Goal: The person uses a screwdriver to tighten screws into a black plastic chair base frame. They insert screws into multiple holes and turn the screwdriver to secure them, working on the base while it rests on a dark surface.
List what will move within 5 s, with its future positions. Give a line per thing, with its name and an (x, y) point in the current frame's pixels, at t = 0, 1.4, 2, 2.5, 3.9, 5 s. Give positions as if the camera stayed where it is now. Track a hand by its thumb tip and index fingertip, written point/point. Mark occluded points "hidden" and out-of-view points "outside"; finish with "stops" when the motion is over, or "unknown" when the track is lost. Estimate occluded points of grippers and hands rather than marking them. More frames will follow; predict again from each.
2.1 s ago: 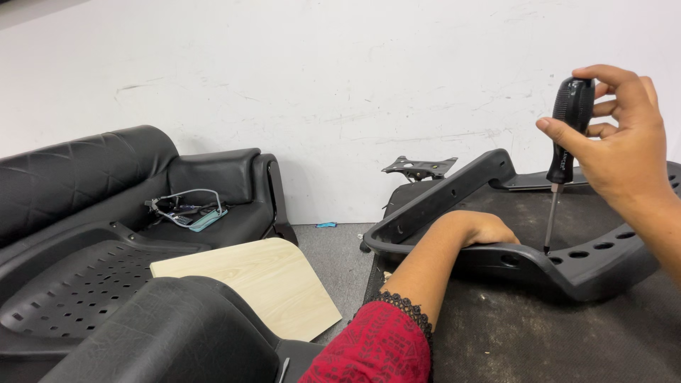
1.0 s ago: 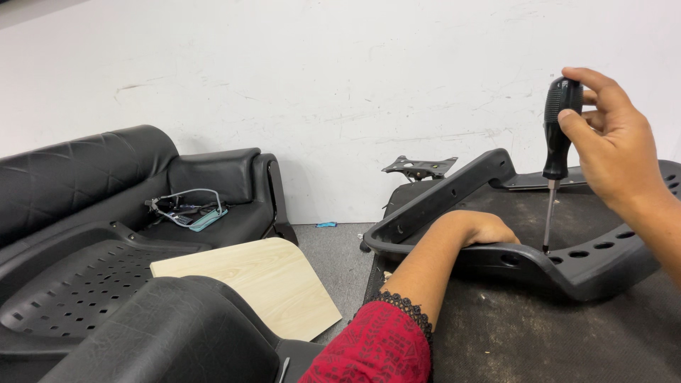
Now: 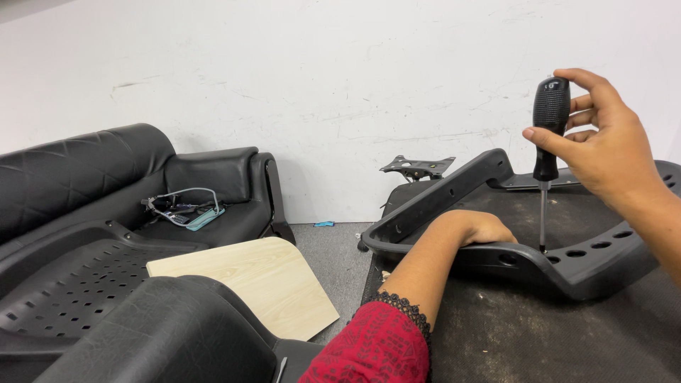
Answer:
left hand: (519, 247)/(514, 253) (527, 251)/(542, 245) (525, 253)/(543, 241) (526, 253)/(542, 242) (525, 252)/(542, 243) (523, 253)/(532, 252)
right hand: (528, 137)/(559, 77) (533, 148)/(548, 74) (535, 146)/(554, 72) (526, 150)/(542, 74) (522, 151)/(535, 74) (518, 158)/(529, 82)

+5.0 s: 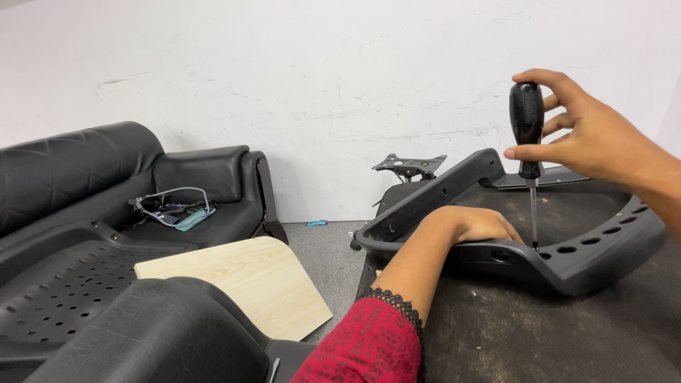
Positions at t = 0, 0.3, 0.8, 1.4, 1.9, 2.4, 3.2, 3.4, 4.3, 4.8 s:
black plastic chair frame with holes: (525, 222) (525, 222) hidden hidden hidden hidden hidden (522, 224) (511, 233) (514, 230)
right hand: (510, 156)/(520, 80) (516, 148)/(531, 71) (525, 145)/(537, 71) (525, 143)/(547, 64) (512, 144)/(528, 68) (511, 146)/(532, 67) (505, 153)/(521, 80) (513, 151)/(522, 77) (530, 151)/(549, 79) (522, 166)/(558, 74)

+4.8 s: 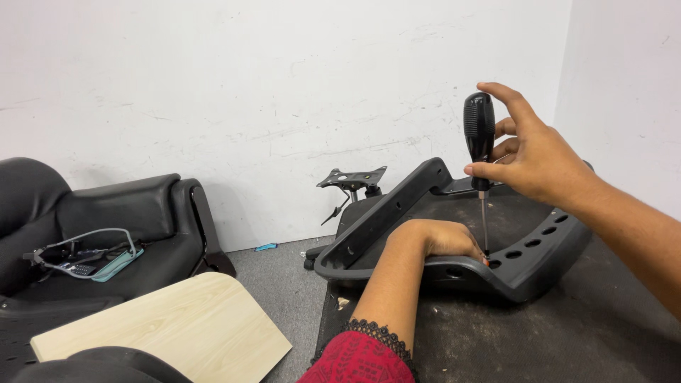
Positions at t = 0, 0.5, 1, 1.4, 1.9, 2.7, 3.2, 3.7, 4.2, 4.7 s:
black-handled screwdriver: (481, 170) (482, 169) (482, 171) (473, 174) (469, 175) (472, 172) (462, 176) (527, 156) (532, 159) (519, 161)
left hand: (487, 266)/(482, 267) (483, 262)/(482, 259) (483, 263)/(482, 259) (480, 263)/(481, 258) (480, 263)/(481, 257) (478, 261)/(481, 256) (475, 261)/(481, 251) (489, 253)/(466, 253) (490, 247)/(477, 250) (479, 241)/(482, 239)
right hand: (465, 171)/(485, 83) (475, 167)/(475, 83) (470, 166)/(474, 85) (453, 166)/(458, 91) (448, 167)/(457, 94) (459, 166)/(469, 88) (454, 171)/(451, 94) (536, 137)/(573, 78) (539, 143)/(579, 89) (522, 144)/(553, 80)

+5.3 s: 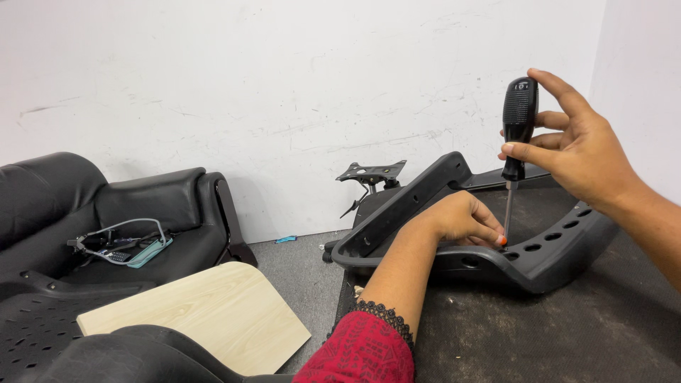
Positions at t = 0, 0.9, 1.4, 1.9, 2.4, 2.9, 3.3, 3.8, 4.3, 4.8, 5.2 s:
black-handled screwdriver: (515, 159) (498, 167) (499, 166) (504, 163) (499, 162) (500, 163) (502, 163) (513, 162) (509, 160) stops
left hand: (501, 242)/(503, 237) (497, 252)/(504, 240) (492, 250)/(494, 230) (493, 250)/(480, 228) (493, 249)/(479, 228) (494, 249)/(480, 229) (494, 249)/(482, 232) stops
right hand: (512, 146)/(533, 71) (485, 163)/(498, 84) (483, 165)/(501, 83) (495, 163)/(507, 76) (492, 149)/(508, 71) (489, 138)/(495, 82) (492, 118)/(500, 88) (516, 97)/(507, 84) (507, 103)/(503, 81) (500, 104)/(498, 85) (491, 124)/(497, 88)

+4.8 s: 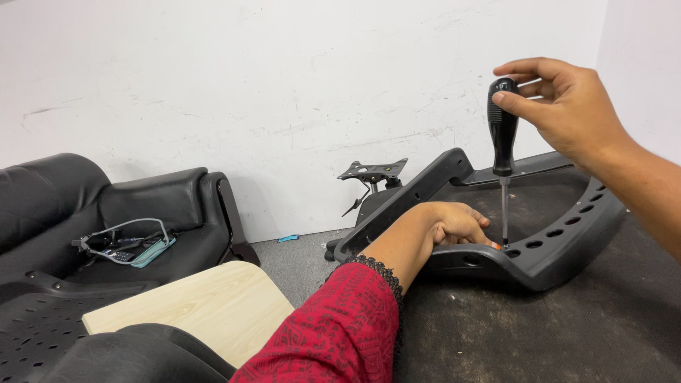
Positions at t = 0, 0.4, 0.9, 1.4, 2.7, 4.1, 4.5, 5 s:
black-handled screwdriver: (503, 157) (505, 157) (496, 159) (500, 159) (501, 158) (523, 142) (529, 158) (518, 202)
left hand: (496, 247)/(488, 228) (497, 247)/(489, 227) (497, 247)/(489, 231) (497, 248)/(489, 232) (495, 247)/(489, 232) (499, 247)/(504, 243) (499, 244)/(500, 241) (496, 232)/(494, 230)
right hand: (501, 100)/(499, 81) (492, 120)/(498, 84) (488, 122)/(487, 84) (498, 119)/(490, 80) (494, 107)/(494, 81) (522, 108)/(544, 57) (531, 136)/(574, 100) (529, 199)/(536, 173)

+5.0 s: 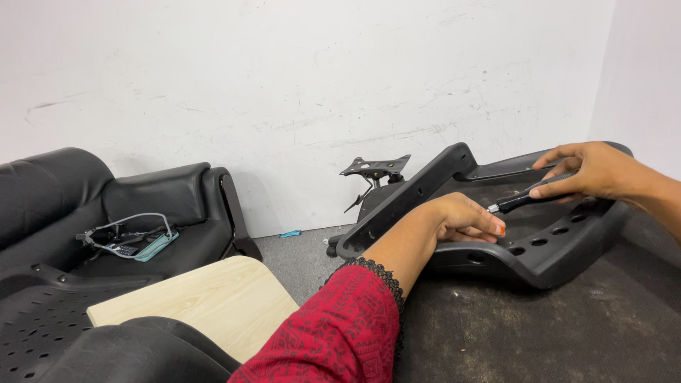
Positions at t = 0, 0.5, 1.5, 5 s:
black-handled screwdriver: (524, 199) (511, 218) (530, 223) (530, 223)
left hand: (501, 230)/(499, 227) (497, 221)/(497, 221) (505, 233)/(506, 224) outside
right hand: (535, 196)/(542, 170) (516, 223)/(512, 205) (536, 204)/(539, 200) unknown

